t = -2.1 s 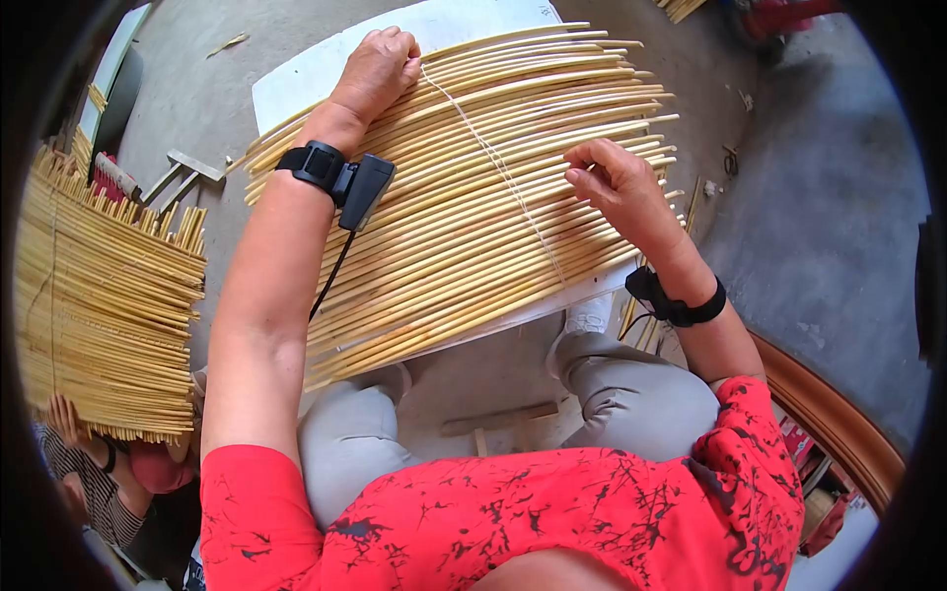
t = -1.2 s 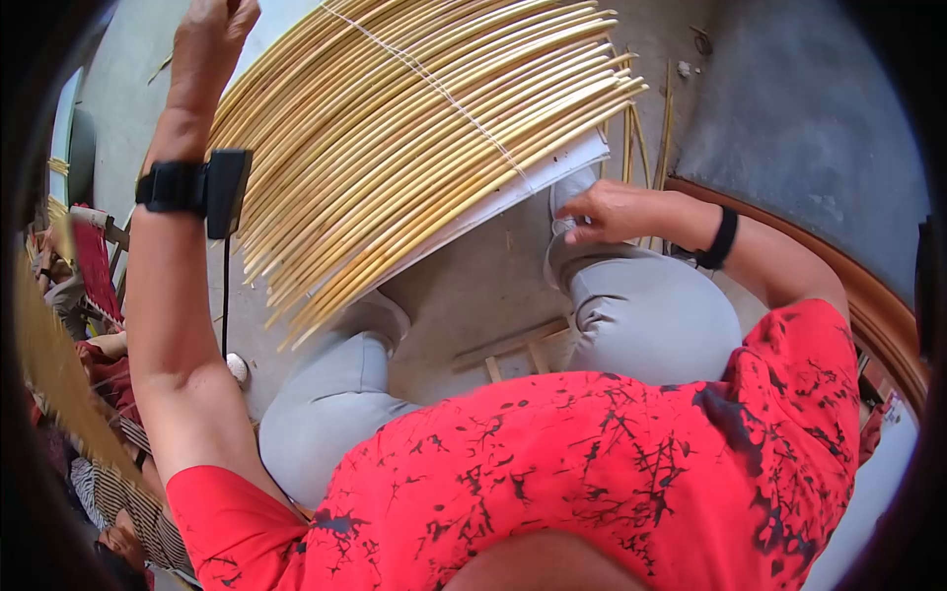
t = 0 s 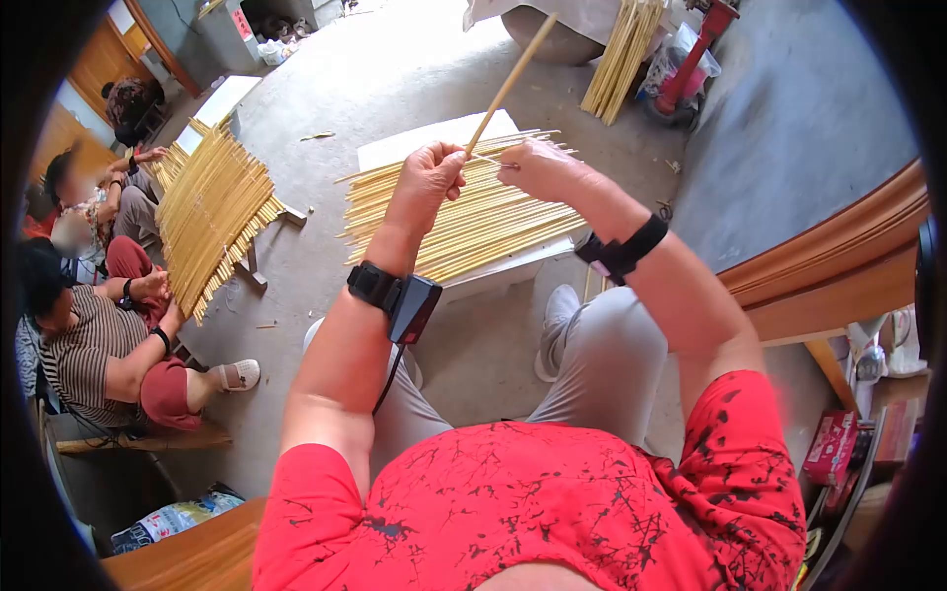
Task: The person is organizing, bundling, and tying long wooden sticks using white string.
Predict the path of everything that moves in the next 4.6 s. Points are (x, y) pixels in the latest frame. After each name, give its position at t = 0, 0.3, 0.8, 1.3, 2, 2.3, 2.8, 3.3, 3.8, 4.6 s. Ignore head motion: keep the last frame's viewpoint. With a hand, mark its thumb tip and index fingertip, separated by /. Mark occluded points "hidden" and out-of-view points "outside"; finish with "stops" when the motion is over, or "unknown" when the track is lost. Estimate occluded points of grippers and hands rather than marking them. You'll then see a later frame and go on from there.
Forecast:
long wooden stick: (463, 158) (482, 170) (486, 171) (424, 154) (431, 159) (444, 154) (464, 156) stops
white string: (485, 158) (486, 184) (490, 179) (478, 173) (492, 143) (490, 148) (480, 163) stops
left hand: (464, 148)/(471, 152) (486, 156)/(489, 161) (486, 164)/(487, 168) (427, 139)/(430, 137) (433, 146)/(436, 148) (446, 150)/(445, 150) (466, 155)/(456, 151) (461, 156)/(455, 154) (465, 156)/(457, 157) (472, 155)/(466, 157)
right hand: (507, 178)/(514, 182) (490, 175)/(489, 175) (497, 178)/(498, 186) (525, 182)/(527, 200) (572, 126)/(576, 131) (553, 128)/(555, 134) (491, 174)/(492, 181) (489, 179)/(489, 186) (487, 182)/(490, 189) (491, 175)/(493, 183)

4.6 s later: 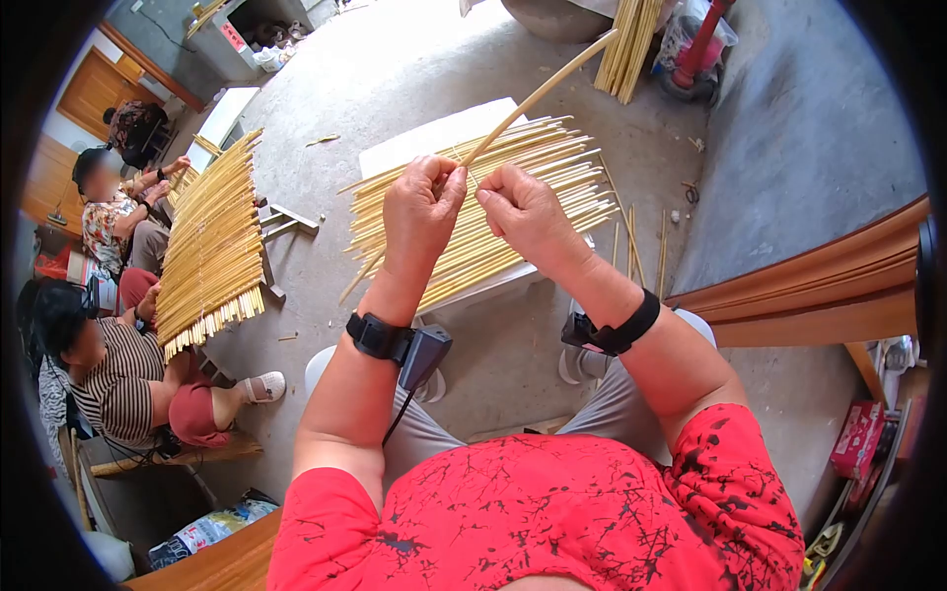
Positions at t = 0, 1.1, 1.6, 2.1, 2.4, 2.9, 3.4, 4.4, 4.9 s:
long wooden stick: (459, 170) (455, 168) (453, 168) (454, 171) (456, 171) (469, 179) (486, 187) (470, 163) (453, 141)
white string: (472, 182) (471, 181) (469, 181) (470, 183) (472, 187) (482, 216) (460, 166) (489, 74) (529, 70)
left hand: (463, 167)/(456, 170) (453, 166)/(445, 173) (455, 170)/(445, 176) (454, 170)/(445, 177) (457, 173)/(448, 176) (466, 181)/(461, 184) (479, 193)/(479, 192) (473, 144)/(470, 146) (458, 133)/(453, 132)
right hand: (484, 188)/(487, 196) (480, 193)/(484, 202) (480, 194)/(483, 202) (480, 195)/(481, 203) (482, 193)/(483, 206) (488, 193)/(487, 205) (495, 174)/(493, 191) (494, 3)/(492, 8) (608, 6)/(592, 0)

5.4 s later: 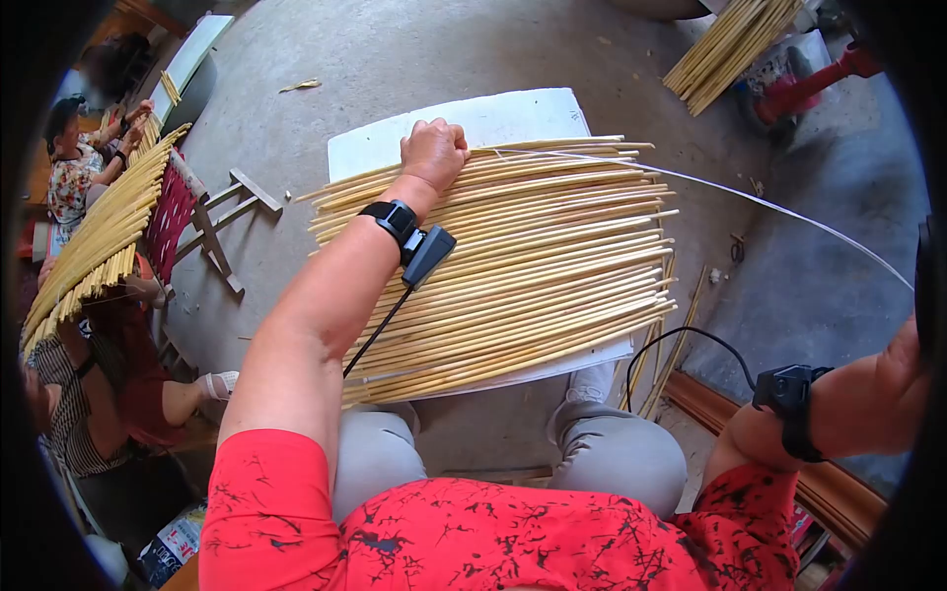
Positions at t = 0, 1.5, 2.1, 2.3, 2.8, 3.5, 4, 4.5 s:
long wooden stick: hidden hidden hidden hidden hidden hidden (698, 385) (671, 373)
white string: (725, 188) (609, 269) (602, 284) (605, 291) (612, 318) (682, 428) (651, 392) (607, 355)
left hand: (464, 146)/(459, 145) (490, 195)/(465, 146) (489, 191)/(461, 143) (479, 187)/(448, 140) (473, 187)/(436, 139) (644, 492)/(657, 471) (592, 436)/(600, 428) (540, 391)/(547, 368)

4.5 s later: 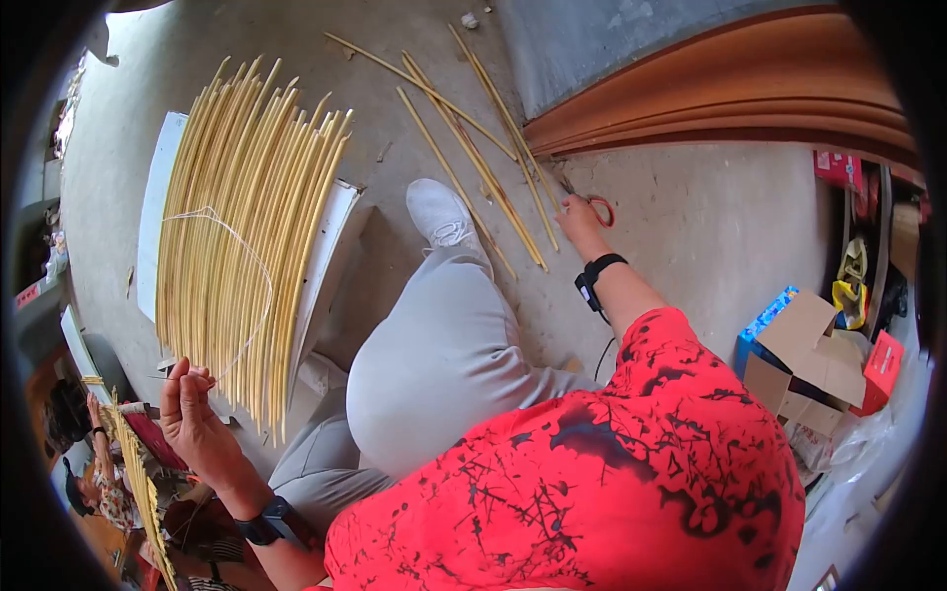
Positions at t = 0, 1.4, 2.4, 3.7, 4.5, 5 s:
long wooden stick: (521, 140) (221, 210) (166, 259) (157, 232) stops
white string: (263, 269) (172, 303) (186, 288) (197, 267) stops
left hand: (184, 378)/(182, 359) (207, 385)/(207, 376) (173, 271)/(165, 262) (150, 232)/(149, 232) stops
right hand: (557, 211)/(566, 201) (304, 179)/(296, 172) (185, 232)/(192, 238) (210, 217)/(217, 217) stops

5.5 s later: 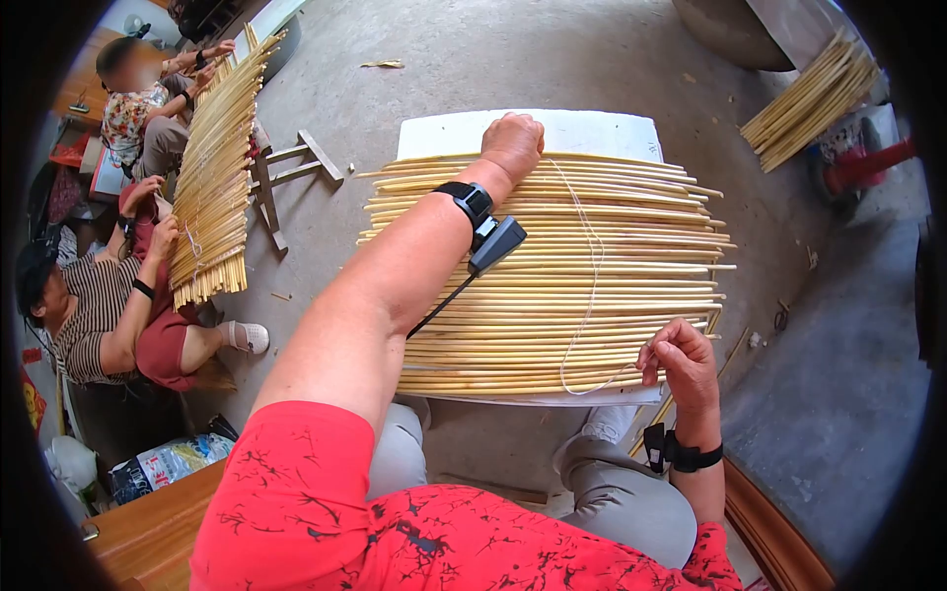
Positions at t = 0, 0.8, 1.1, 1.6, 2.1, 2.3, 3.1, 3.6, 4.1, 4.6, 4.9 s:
long wooden stick: (533, 155) (532, 149) (533, 149) (533, 147) (529, 150) (526, 148) (525, 156) (525, 156) (524, 157) (524, 158) (496, 158)
white string: (593, 295) (589, 295) (596, 304) (596, 305) (595, 306) (593, 303) (590, 294) (590, 296) (590, 298) (589, 298) (570, 296)
left hand: (532, 141)/(534, 144) (533, 141)/(534, 140) (533, 141)/(533, 141) (531, 144)/(527, 141) (522, 140)/(523, 142) (520, 140)/(524, 144) (516, 141)/(521, 145) (515, 143)/(521, 148) stops

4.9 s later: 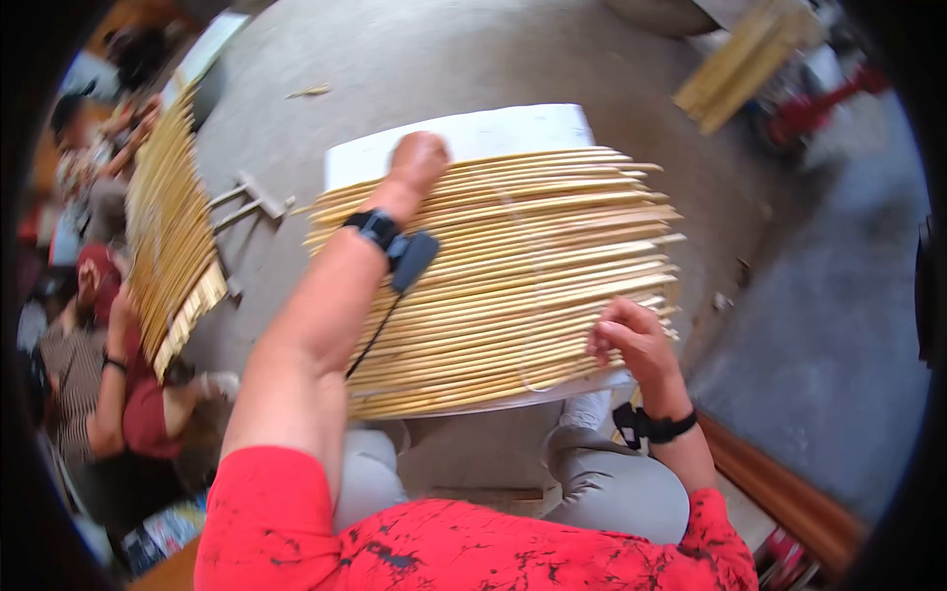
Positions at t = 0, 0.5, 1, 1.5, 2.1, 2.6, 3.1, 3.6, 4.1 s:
long wooden stick: (447, 164) (473, 160) (475, 160) (476, 160) (483, 158) stops
white string: (533, 295) (563, 307) (562, 308) (558, 305) (558, 299) (553, 292) (555, 300) stops
left hand: (462, 152)/(468, 151) (467, 156)/(469, 153) (465, 154)/(470, 154) (461, 152)/(467, 151) (481, 155)/(475, 151) (480, 158)/(475, 152) (480, 154)/(482, 152) (485, 154)/(483, 153) (491, 152)/(486, 153)

